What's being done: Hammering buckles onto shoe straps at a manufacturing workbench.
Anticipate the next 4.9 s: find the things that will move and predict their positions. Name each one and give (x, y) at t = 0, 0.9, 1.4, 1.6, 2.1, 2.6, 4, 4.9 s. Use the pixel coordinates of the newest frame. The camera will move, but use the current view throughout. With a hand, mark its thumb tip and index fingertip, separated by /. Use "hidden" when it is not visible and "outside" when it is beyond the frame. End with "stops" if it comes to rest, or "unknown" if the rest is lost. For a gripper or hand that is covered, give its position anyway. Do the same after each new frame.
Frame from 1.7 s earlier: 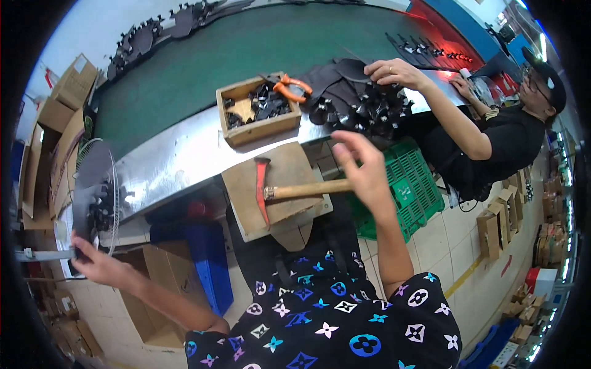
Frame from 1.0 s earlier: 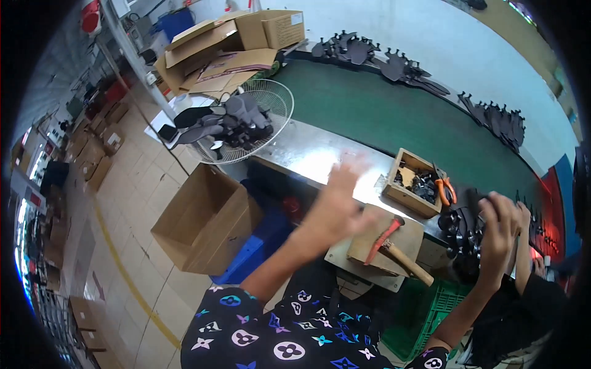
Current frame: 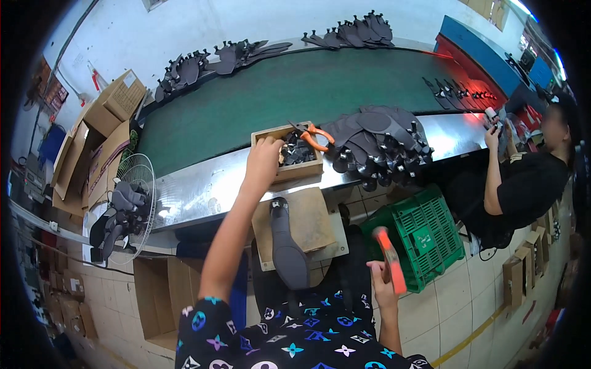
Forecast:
red-headed hammer with wooden handle: (389, 266) (387, 211) (378, 224) (387, 238) (361, 204) (287, 190) (307, 221) (294, 227)
dark gray heeled shoe sole: (286, 244) (286, 244) (286, 244) (286, 244) (286, 244) (298, 248) (299, 248) (294, 315)
small black heel tip: hidden (281, 156) (323, 226) (326, 241) (322, 223) (287, 205) hidden (302, 279)
left hand: (276, 152)/(281, 145) (278, 146)/(280, 149) (310, 222)/(315, 210) (314, 245)/(316, 227) (297, 220)/(286, 200) (291, 208)/(285, 197) (297, 224)/(263, 180) (300, 297)/(306, 295)
right hand: (373, 264)/(370, 264) (354, 217)/(344, 217) (328, 237)/(332, 217) (333, 245)/(334, 232) (327, 233)/(331, 223) (288, 205)/(291, 198) (309, 235)/(307, 216) (307, 234)/(299, 223)

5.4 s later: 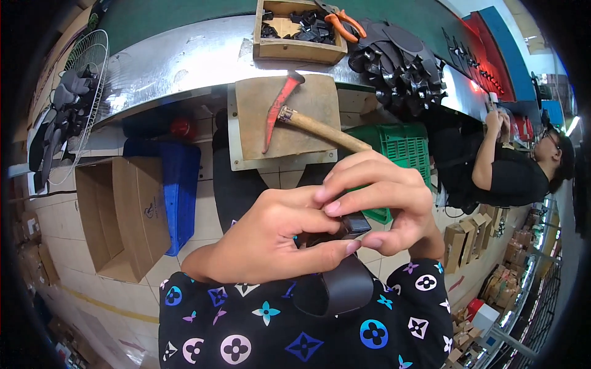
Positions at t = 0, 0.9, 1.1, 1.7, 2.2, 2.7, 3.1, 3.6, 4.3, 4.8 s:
red-headed hammer with wooden handle: (301, 121) (301, 121) (301, 121) (301, 121) (301, 121) (301, 121) (301, 121) (361, 174) (375, 152) (428, 118)
dark gray heeled shoe sole: (345, 277) (369, 239) (369, 228) (62, 100) (51, 83) hidden hidden hidden hidden hidden
dark gray heeled shoe sole: hidden (437, 44) (437, 44) (427, 46) (167, 1) (66, 87) (62, 125) stops
dark gray heeled shoe sole: hidden hidden hidden hidden hidden (460, 50) hidden (353, 109) (399, 171) (399, 171)
small black heel tip: (356, 223) (354, 185) (358, 173) hidden hidden hidden hidden hidden hidden hidden
small black heel tip: hidden hidden hidden hidden hidden hidden hidden hidden (290, 32) (382, 89)
left hand: (347, 251)/(344, 234) (341, 200)/(327, 199) (337, 185)/(326, 187) (66, 116)/(52, 129) (131, 34)/outside (82, 90)/(58, 78) (286, 98)/(271, 51) (273, 103)/(251, 69) (292, 35)/(278, 34) (367, 103)/(378, 93)
right hand: (362, 248)/(334, 209) (347, 191)/(329, 171) (345, 177)/(331, 154) (446, 66)/(448, 61) (417, 39)/(423, 14) (460, 42)/(461, 39) (327, 81)/(357, 17) (354, 176)/(357, 188) (366, 148)/(360, 153) (411, 129)/(390, 96)

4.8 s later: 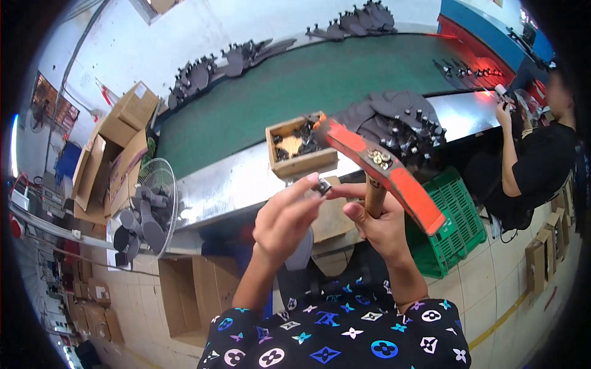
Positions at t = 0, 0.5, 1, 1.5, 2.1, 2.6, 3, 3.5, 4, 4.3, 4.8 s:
red-headed hammer with wooden handle: (376, 184) (388, 195) (383, 192) (355, 166) (322, 180) (326, 183) (312, 192) (339, 201) (360, 191) (350, 201) (325, 221)
dark gray heeled shoe sole: (299, 244) (299, 244) (299, 244) (291, 225) (317, 237) (315, 239) (315, 240) (315, 239) (314, 239) (316, 237) (311, 297)
small black heel tip: (322, 187) (336, 216) (330, 221) (321, 198) (308, 194) (309, 195) (311, 195) (313, 194) (311, 194) (318, 216) (332, 270)
left hand: (319, 200)/(316, 192) (331, 223)/(332, 208) (323, 228)/(321, 215) (293, 191)/(286, 178) (312, 202)/(308, 190) (311, 198)/(308, 188) (312, 200)/(305, 189) (310, 201)/(310, 187) (317, 211)/(285, 173) (316, 209)/(309, 193) (331, 286)/(337, 289)
right hand: (346, 205)/(336, 186) (334, 224)/(333, 211) (337, 221)/(335, 217) (329, 201)/(328, 196) (314, 194)/(313, 185) (323, 194)/(316, 184) (324, 198)/(317, 189) (340, 225)/(341, 212) (346, 217)/(345, 201) (342, 216)/(339, 199) (331, 234)/(321, 216)

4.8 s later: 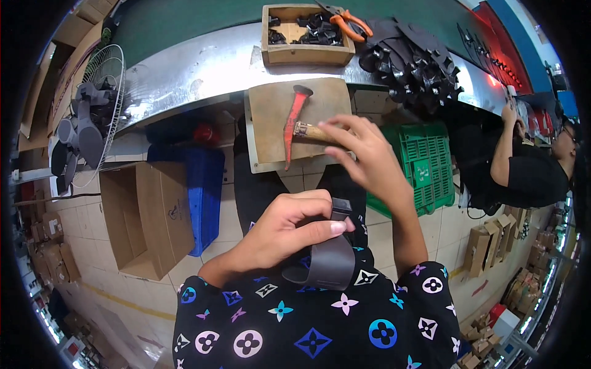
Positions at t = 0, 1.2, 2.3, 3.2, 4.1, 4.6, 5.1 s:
red-headed hammer with wooden handle: (312, 132) (321, 134) (321, 134) (321, 134) (316, 132) (401, 194) (416, 171)
dark gray heeled shoe sole: (331, 254) (359, 280) (83, 77) hidden (84, 129) stops
dark gray heeled shoe sole: hidden hidden hidden (417, 37) (257, 130) (296, 138) (296, 138)
small black heel tip: (341, 205) hidden (55, 144) hidden hidden hidden hidden
left hand: (339, 229)/(342, 232) (375, 259)/(375, 246) (61, 127)/(60, 135) (443, 72)/(433, 58) (228, 68)/(234, 49) (300, 45)/(296, 34) (296, 36)/(293, 32)
right hand: (331, 152)/(325, 126) (371, 248)/(355, 236) (444, 235)/(455, 209) (481, 263)/(505, 242) (329, 151)/(357, 111) (382, 204)/(387, 201) (400, 173)/(400, 165)

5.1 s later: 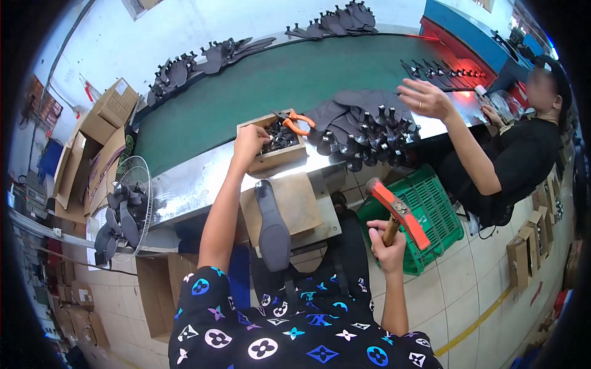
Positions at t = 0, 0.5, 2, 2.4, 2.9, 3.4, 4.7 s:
red-headed hammer with wooden handle: (394, 222) (351, 164) (313, 187) (292, 156) (279, 175) (298, 184) (302, 184)
dark gray heeled shoe sole: (272, 226) (272, 226) (272, 226) (281, 228) (288, 231) (287, 232) (275, 248)
small black heel tip: hidden (284, 187) (287, 225) (276, 183) (274, 188) (277, 190) (274, 209)
left hand: (268, 142)/(265, 140) (272, 202)/(276, 192) (282, 234)/(278, 222) (275, 189)/(269, 180) (275, 194)/(270, 184) (279, 197)/(277, 185) (273, 220)/(273, 216)
right hand: (371, 230)/(370, 223) (316, 197)/(309, 182) (292, 228)/(294, 222) (283, 187)/(282, 180) (279, 187)/(276, 179) (300, 209)/(299, 195) (313, 203)/(311, 185)

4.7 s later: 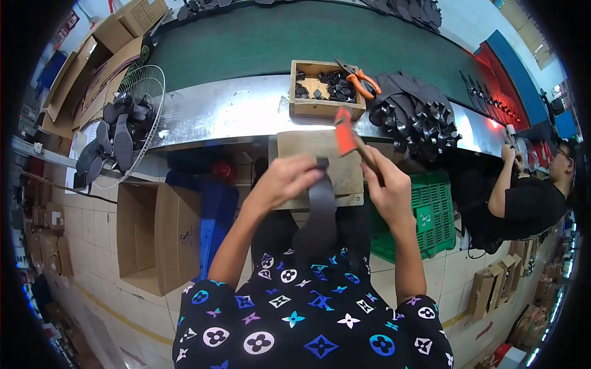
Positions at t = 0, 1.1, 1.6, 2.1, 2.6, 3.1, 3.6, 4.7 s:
red-headed hammer with wooden handle: (356, 146) (331, 160) (331, 160) (331, 160) (331, 160) (331, 160) (338, 162) (433, 198)
dark gray heeled shoe sole: (320, 208) (353, 285) (352, 280) (351, 260) (102, 88) (72, 161) hidden hidden
dark gray heeled shoe sole: hidden hidden hidden hidden hidden (421, 97) (289, 159) (328, 186)
small black heel tip: (322, 162) (368, 245) (369, 239) (344, 221) hidden hidden hidden hidden
left hand: (319, 175)/(316, 170) (357, 262)/(365, 274) (359, 256)/(362, 273) (342, 228)/(344, 241) (95, 126)/(76, 139) (268, 129)/(235, 82) (299, 134)/(283, 117) (355, 119)/(357, 121)
right hand: (365, 170)/(370, 150) (404, 240)/(356, 249) (400, 229)/(353, 239) (346, 227)/(328, 211) (421, 138)/(416, 131) (450, 81)/(442, 86) (346, 182)/(359, 166) (404, 197)/(404, 182)

